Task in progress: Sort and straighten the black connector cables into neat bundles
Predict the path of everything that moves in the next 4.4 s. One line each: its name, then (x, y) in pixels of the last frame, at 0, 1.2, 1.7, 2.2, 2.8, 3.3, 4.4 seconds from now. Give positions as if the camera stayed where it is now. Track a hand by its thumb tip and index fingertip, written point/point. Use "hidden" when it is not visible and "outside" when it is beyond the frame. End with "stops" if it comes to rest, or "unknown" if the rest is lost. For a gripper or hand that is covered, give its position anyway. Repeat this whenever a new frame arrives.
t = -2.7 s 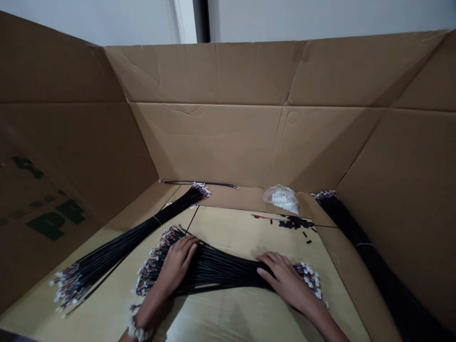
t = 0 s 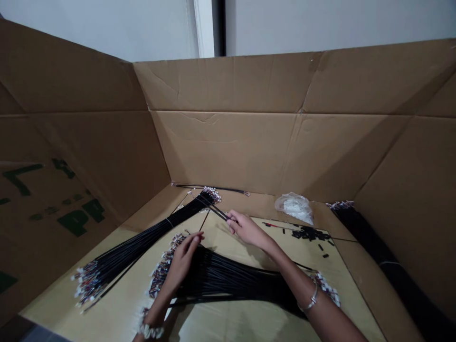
small bunch of black connector cables: (224, 217) (221, 237) (226, 235) (224, 241) (224, 240) (226, 241) (227, 235)
left hand: (199, 236)/(204, 233) (201, 219)/(206, 216) (201, 249)/(204, 249) (205, 238)/(209, 240) (205, 228)/(204, 233) (200, 230)/(199, 230) (200, 219)/(196, 218)
right hand: (228, 222)/(228, 226) (224, 242)/(220, 245) (222, 240)/(222, 241) (218, 247)/(219, 249) (222, 244)/(220, 250) (221, 243)/(220, 246) (223, 237)/(222, 244)

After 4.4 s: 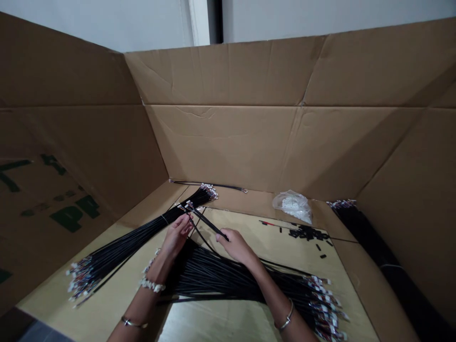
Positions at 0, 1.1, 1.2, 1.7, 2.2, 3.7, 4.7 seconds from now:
small bunch of black connector cables: (221, 234) (213, 235) (214, 236) (217, 236) (220, 236) (215, 241) (214, 241)
left hand: (193, 217)/(189, 216) (194, 219)/(193, 218) (194, 219)/(193, 219) (193, 224)/(192, 221) (184, 241)/(176, 245) (192, 225)/(189, 225) (191, 222)/(188, 225)
right hand: (217, 235)/(216, 243) (215, 239)/(215, 251) (215, 240)/(216, 252) (217, 242)/(215, 250) (219, 241)/(217, 248) (213, 247)/(215, 256) (211, 245)/(210, 254)

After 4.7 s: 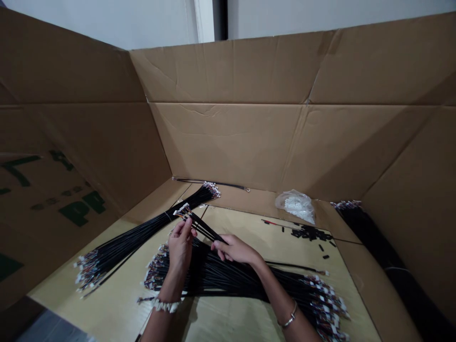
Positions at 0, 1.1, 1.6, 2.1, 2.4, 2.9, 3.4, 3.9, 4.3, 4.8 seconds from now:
left hand: (193, 220)/(191, 222) (196, 218)/(195, 215) (198, 219)/(197, 218) (188, 247)/(191, 248) (187, 246)/(191, 245) (186, 246)/(187, 245) (191, 238)/(191, 240) (199, 228)/(197, 239) (204, 231)/(201, 240) (194, 236)/(197, 237)
right hand: (213, 243)/(212, 251) (210, 241)/(212, 253) (209, 251)/(213, 257) (217, 243)/(217, 251) (217, 257)/(215, 256) (218, 250)/(216, 250) (218, 246)/(217, 247) (215, 247)/(215, 249) (210, 244)/(209, 242) (213, 243)/(215, 243)

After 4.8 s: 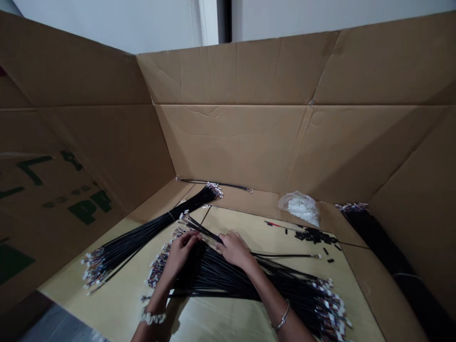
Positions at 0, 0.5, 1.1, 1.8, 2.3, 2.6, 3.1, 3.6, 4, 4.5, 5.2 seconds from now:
small bunch of black connector cables: (216, 238) (216, 240) (217, 237) (220, 236) (221, 236) (222, 235) (218, 234) (216, 236) (223, 230) (225, 229) (221, 233)
left hand: (197, 236)/(200, 237) (193, 245)/(197, 245) (193, 246)/(198, 246) (201, 235)/(204, 234) (201, 229)/(203, 231) (202, 228)/(204, 232) (203, 229)/(205, 232) (203, 230)/(202, 234) (204, 233)/(205, 238) (212, 229)/(209, 233) (211, 223)/(210, 226)
right hand: (215, 243)/(217, 243) (214, 250)/(215, 249) (218, 255)/(215, 251) (221, 244)/(220, 244) unknown

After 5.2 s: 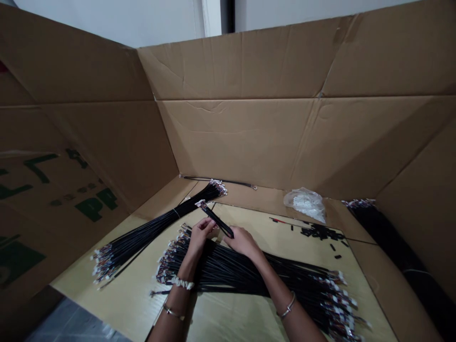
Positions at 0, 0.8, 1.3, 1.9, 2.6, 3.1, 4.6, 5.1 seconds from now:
left hand: (217, 220)/(216, 223) (217, 234)/(212, 246) (212, 224)/(211, 237) (211, 219)/(210, 226) (201, 220)/(201, 217) (191, 219)/(191, 220) unknown
right hand: (225, 238)/(225, 238) (225, 248)/(226, 242) (228, 240)/(228, 237) (221, 237)/(221, 236) (223, 248)/(223, 245) (227, 236)/(228, 239) (225, 240)/(222, 241) (224, 236)/(221, 238)

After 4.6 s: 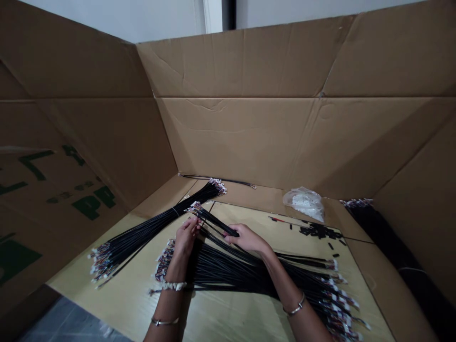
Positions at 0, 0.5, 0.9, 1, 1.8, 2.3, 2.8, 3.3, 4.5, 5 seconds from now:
small bunch of black connector cables: (229, 230) (230, 229) (228, 225) (228, 225) (226, 225) (225, 234) (231, 226) (230, 224) (223, 237) (230, 225)
right hand: (225, 239)/(221, 239) (223, 234)/(221, 236) (221, 229)/(218, 231) (220, 228)/(217, 230) (223, 233)/(222, 227) (226, 244)/(225, 243) (227, 236)/(224, 236) (222, 228)/(220, 228) (222, 248)/(223, 243) (224, 234)/(224, 234)

